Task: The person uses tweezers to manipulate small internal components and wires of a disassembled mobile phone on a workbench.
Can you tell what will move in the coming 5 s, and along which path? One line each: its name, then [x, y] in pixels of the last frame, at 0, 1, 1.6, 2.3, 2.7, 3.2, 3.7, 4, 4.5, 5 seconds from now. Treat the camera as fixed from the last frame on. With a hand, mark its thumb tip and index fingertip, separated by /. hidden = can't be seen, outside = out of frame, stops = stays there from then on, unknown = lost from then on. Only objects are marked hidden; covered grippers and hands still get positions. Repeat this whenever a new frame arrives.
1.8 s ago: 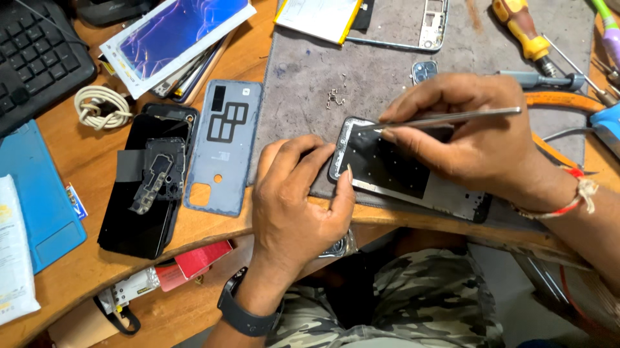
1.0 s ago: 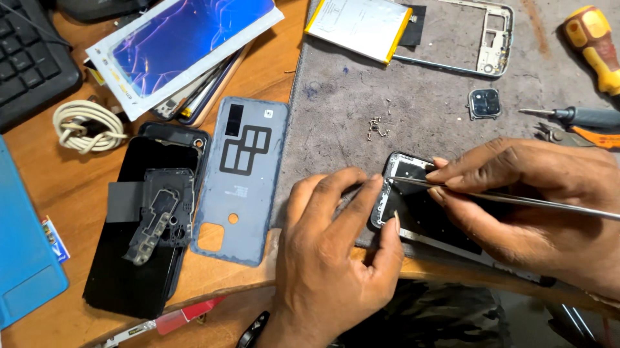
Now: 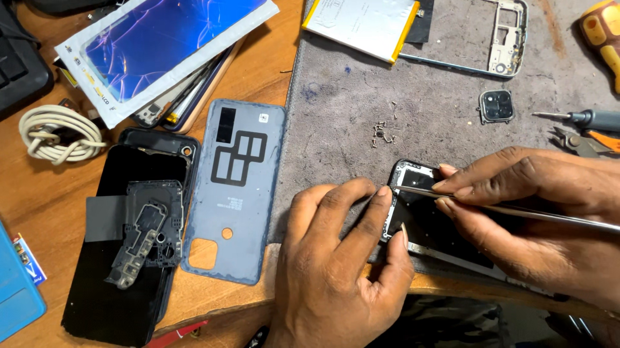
metal tweezers: [510, 210] [517, 231] [516, 230] [515, 218] [518, 218] [517, 216] [514, 213] [506, 212] [491, 227] [475, 246]
left hand: [399, 243]/[385, 194] [395, 239]/[382, 195] [395, 236]/[383, 192] [393, 238]/[382, 192] [393, 236]/[380, 193] [393, 236]/[380, 193] [392, 236]/[380, 193] [393, 233]/[381, 190] [392, 233]/[382, 191] [386, 230]/[380, 190]
right hand: [450, 206]/[459, 195] [443, 219]/[459, 200] [439, 215]/[455, 200] [445, 210]/[459, 194] [443, 213]/[458, 195] [445, 214]/[457, 194] [441, 213]/[454, 193] [437, 212]/[453, 193] [431, 220]/[456, 210] [434, 221]/[457, 225]

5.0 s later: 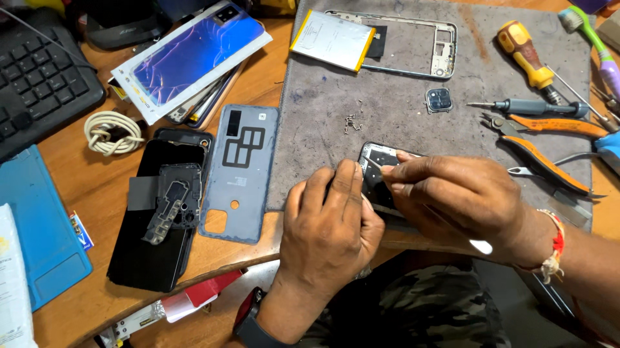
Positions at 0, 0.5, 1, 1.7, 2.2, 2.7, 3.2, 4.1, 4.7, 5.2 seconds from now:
metal tweezers: [426, 203] [473, 126] [474, 118] [485, 124] [464, 145] [453, 172] [447, 171] [455, 169] [459, 140] [449, 158]
left hand: [361, 201]/[353, 169] [359, 202]/[347, 168] [356, 195]/[347, 167] [344, 194]/[338, 165] [331, 188]/[328, 164] [329, 182]/[326, 168] [338, 190]/[333, 168] [349, 174]/[344, 179] [346, 167]/[336, 173] [345, 165]/[337, 169]
right hand: [395, 188]/[412, 188] [430, 136]/[437, 125] [439, 127]/[438, 122] [435, 129]/[444, 118] [428, 156]/[433, 146] [423, 184]/[419, 169] [409, 183]/[410, 167] [425, 179]/[426, 176] [438, 143]/[441, 132] [411, 167]/[420, 154]

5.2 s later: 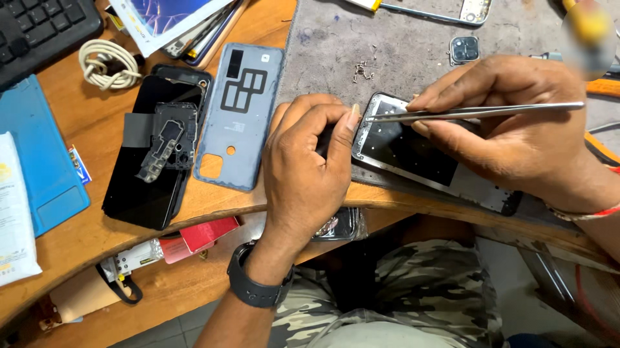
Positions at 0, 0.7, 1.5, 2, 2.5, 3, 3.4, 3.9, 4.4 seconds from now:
metal tweezers: [475, 112] [515, 86] [452, 91] [467, 80] [447, 95] [443, 104] [461, 93] [454, 86] [453, 88]
right hand: [430, 121]/[442, 107] [454, 92]/[465, 79] [425, 106]/[424, 94] [426, 97]/[427, 91] [411, 103]/[417, 98] [404, 114]/[416, 105] [414, 106]/[415, 104] [422, 96]/[417, 95] [420, 100]/[415, 96]

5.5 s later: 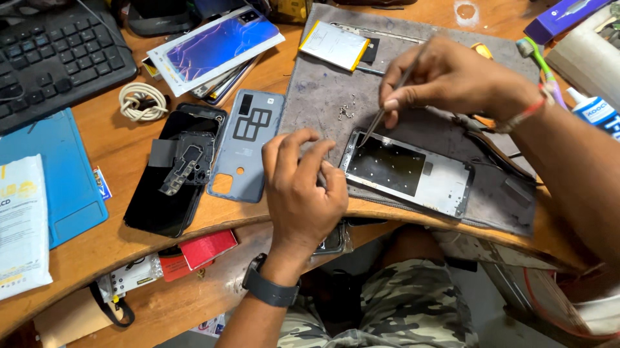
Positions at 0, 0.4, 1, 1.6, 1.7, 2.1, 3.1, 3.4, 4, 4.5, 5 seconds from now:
metal tweezers: [395, 90] [360, 90] [363, 72] [425, 131] [424, 133] [411, 140] [414, 146] [414, 147] [414, 147] [418, 147] [423, 148]
left hand: [324, 165]/[329, 144] [335, 170]/[336, 145] [345, 175]/[343, 147] [346, 175]/[347, 147] [347, 176]/[346, 147] [346, 175]/[345, 149] [351, 180]/[344, 153] [351, 180]/[339, 152] [352, 181]/[342, 154] [353, 180]/[339, 153] [356, 179]/[342, 151]
right hand: [389, 106]/[388, 110] [358, 105]/[358, 109] [354, 83]/[353, 87] [396, 140]/[402, 137] [394, 144]/[400, 138] [385, 150]/[393, 142] [386, 155]/[393, 147] [386, 157]/[393, 149] [385, 157]/[393, 149] [388, 156]/[395, 147] [391, 156]/[398, 147]

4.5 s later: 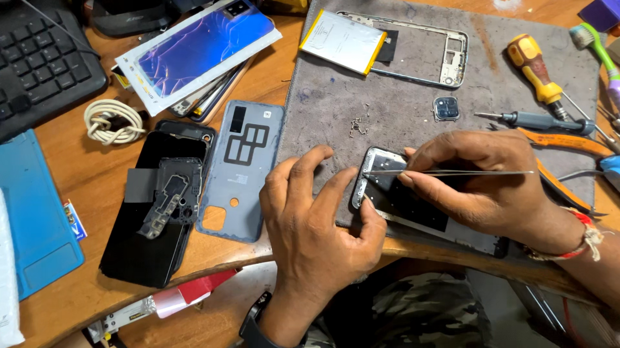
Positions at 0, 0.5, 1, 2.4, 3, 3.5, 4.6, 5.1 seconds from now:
metal tweezers: [449, 172] [454, 173] [458, 177] [462, 170] [456, 179] [472, 163] [500, 163] [502, 160]
left hand: [367, 210]/[348, 176] [370, 208]/[352, 174] [374, 210]/[359, 178] [370, 209]/[355, 179] [374, 209]/[352, 174] [318, 186]/[319, 158] [326, 212]/[320, 214] [328, 200]/[320, 200]
right hand: [409, 180]/[419, 171] [413, 179]/[422, 169] [415, 181]/[422, 170] [418, 172]/[423, 162] [411, 183]/[419, 169] [426, 164]/[429, 159] [448, 145]/[464, 142] [446, 152]/[461, 150]

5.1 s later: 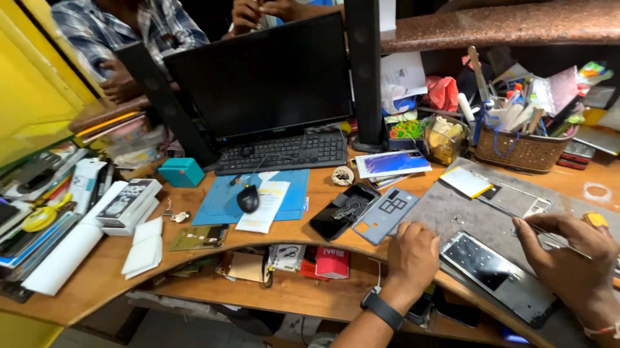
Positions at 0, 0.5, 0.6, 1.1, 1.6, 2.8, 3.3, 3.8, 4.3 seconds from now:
metal tweezers: [554, 237] [552, 229] [553, 227] [549, 231] [554, 234] [545, 235] [545, 233] [543, 233] [510, 237]
left hand: [437, 239]/[432, 238] [453, 236]/[450, 233] [453, 234]/[450, 231] [450, 229]/[446, 224] [443, 231]/[443, 222] [446, 232]/[449, 222] [446, 238]/[451, 222] [447, 243]/[451, 226] [447, 252]/[451, 227]
right hand: [518, 224]/[527, 225] [524, 224]/[532, 225] [524, 221]/[530, 220] [521, 225]/[527, 219] [520, 226]/[525, 218] [513, 227]/[522, 220] [512, 224]/[522, 217] [511, 224]/[522, 217] [488, 238]/[497, 234]

